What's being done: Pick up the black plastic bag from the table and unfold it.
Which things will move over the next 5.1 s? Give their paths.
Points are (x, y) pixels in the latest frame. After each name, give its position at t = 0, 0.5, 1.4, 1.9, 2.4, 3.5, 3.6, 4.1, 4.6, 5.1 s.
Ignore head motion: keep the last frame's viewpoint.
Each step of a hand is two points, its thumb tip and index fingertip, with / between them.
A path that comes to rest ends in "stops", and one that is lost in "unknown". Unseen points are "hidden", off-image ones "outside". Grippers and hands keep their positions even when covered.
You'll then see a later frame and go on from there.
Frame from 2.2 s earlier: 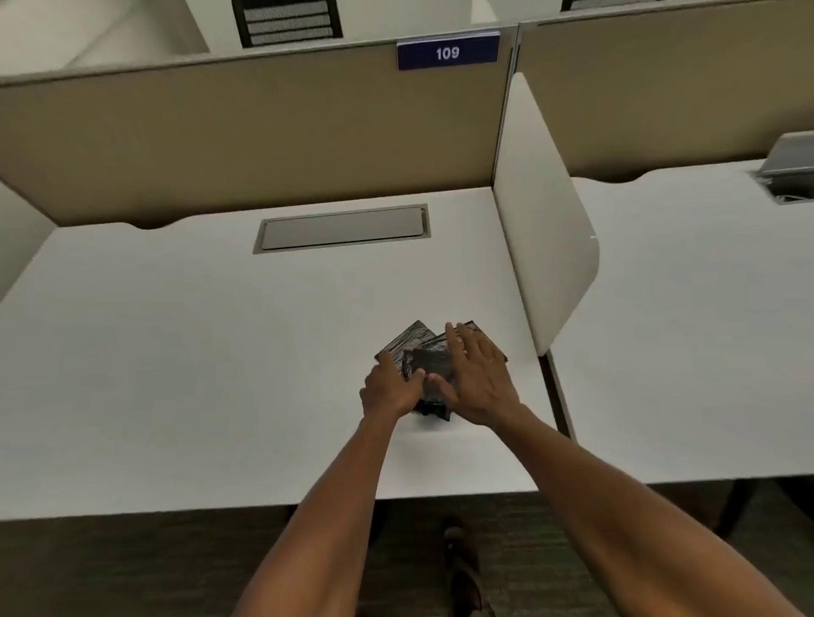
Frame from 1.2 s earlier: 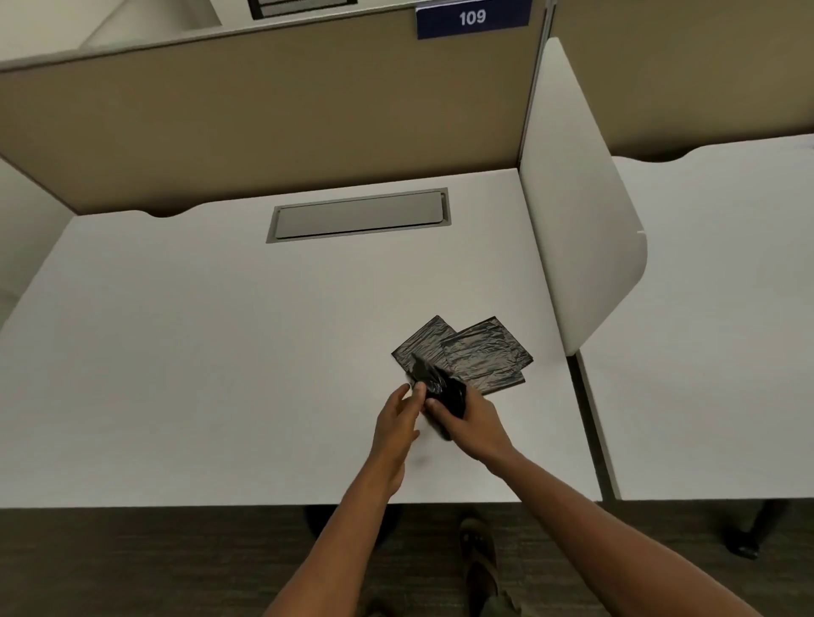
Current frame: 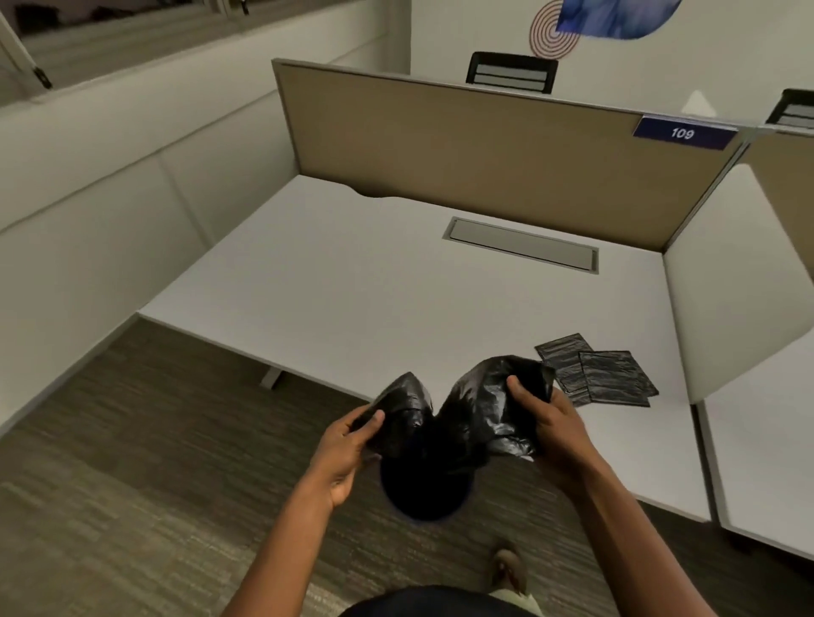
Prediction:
black plastic bag: (458, 413) (410, 438) (390, 476) (414, 501) (441, 462) (437, 475) (439, 474) (445, 482) (446, 504) (421, 516)
left hand: (386, 417)/(390, 411) (263, 455)/(282, 449) (370, 466)/(371, 455) (378, 418)/(393, 417) (446, 468)/(430, 441) (353, 490)/(317, 441) (389, 473)/(358, 417) (378, 423)/(382, 415) (405, 453)/(418, 449) (332, 424)/(353, 430)
right hand: (506, 382)/(491, 382) (540, 398)/(533, 402) (367, 483)/(369, 451) (463, 469)/(450, 439) (448, 462)/(447, 436) (523, 463)/(516, 444) (504, 465)/(495, 447) (552, 482)/(550, 441) (492, 548)/(495, 496) outside

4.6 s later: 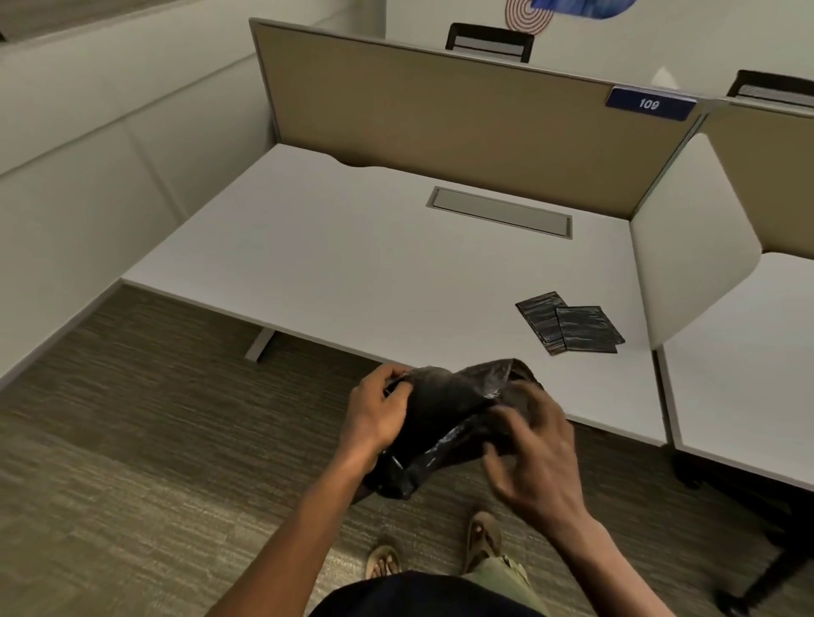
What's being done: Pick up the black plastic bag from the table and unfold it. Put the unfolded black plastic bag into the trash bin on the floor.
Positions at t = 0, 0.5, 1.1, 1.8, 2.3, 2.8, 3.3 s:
black plastic bag: (445, 420) (423, 430) (448, 476) (441, 457) (432, 459) (406, 446) (401, 452)
left hand: (407, 379)/(419, 375) (339, 356)/(357, 364) (387, 444)/(388, 389) (354, 441)/(359, 435) (348, 389)/(358, 407) (317, 396)/(325, 413) (341, 411)/(352, 424)
right hand: (486, 453)/(488, 411) (409, 530)/(415, 526) (490, 414)/(472, 395) (494, 450)/(479, 434) (484, 400)/(474, 396) (470, 385)/(463, 406) (464, 401)/(454, 395)

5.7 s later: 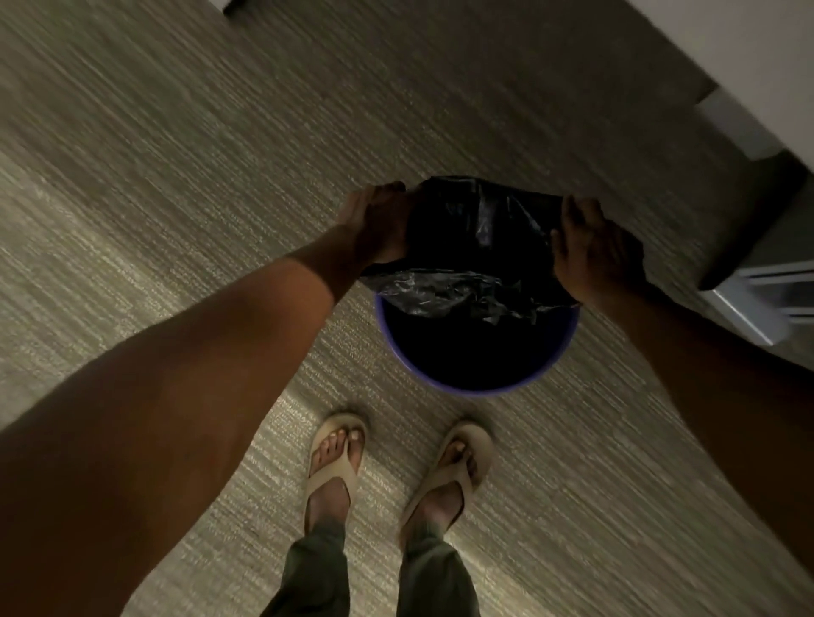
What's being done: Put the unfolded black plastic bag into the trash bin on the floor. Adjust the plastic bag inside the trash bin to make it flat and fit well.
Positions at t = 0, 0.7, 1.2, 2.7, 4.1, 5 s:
black plastic bag: (481, 252) (476, 257) (474, 286) (474, 289) stops
left hand: (407, 232)/(417, 196) (412, 213)/(407, 198) (403, 376)/(412, 367) (402, 327)/(405, 331) (432, 326)/(457, 252) (399, 304)/(379, 274)
right hand: (553, 228)/(573, 192) (557, 237)/(580, 225) (578, 359)/(566, 351) (585, 327)/(553, 344) (499, 316)/(511, 280) (590, 325)/(602, 317)

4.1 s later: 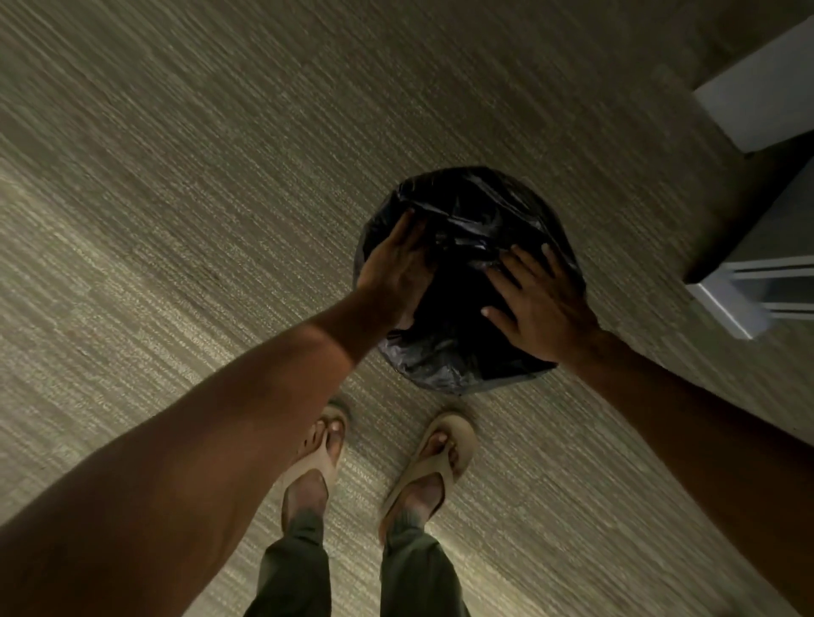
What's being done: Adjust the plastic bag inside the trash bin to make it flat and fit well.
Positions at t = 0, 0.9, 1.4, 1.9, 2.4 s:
black plastic bag: (467, 277) (468, 280) (453, 277) (212, 208) (115, 190)
round blue trash bin: (467, 280) (467, 280) (399, 302) (86, 218) outside
left hand: (417, 317)/(445, 238) (381, 294)/(360, 260) (353, 312)/(357, 303) (116, 271)/(112, 264) (45, 254)/(45, 239)
right hand: (487, 307)/(500, 269) (581, 319)/(593, 311) (535, 332)/(531, 310) (332, 243)/(319, 234) (225, 186)/(216, 203)

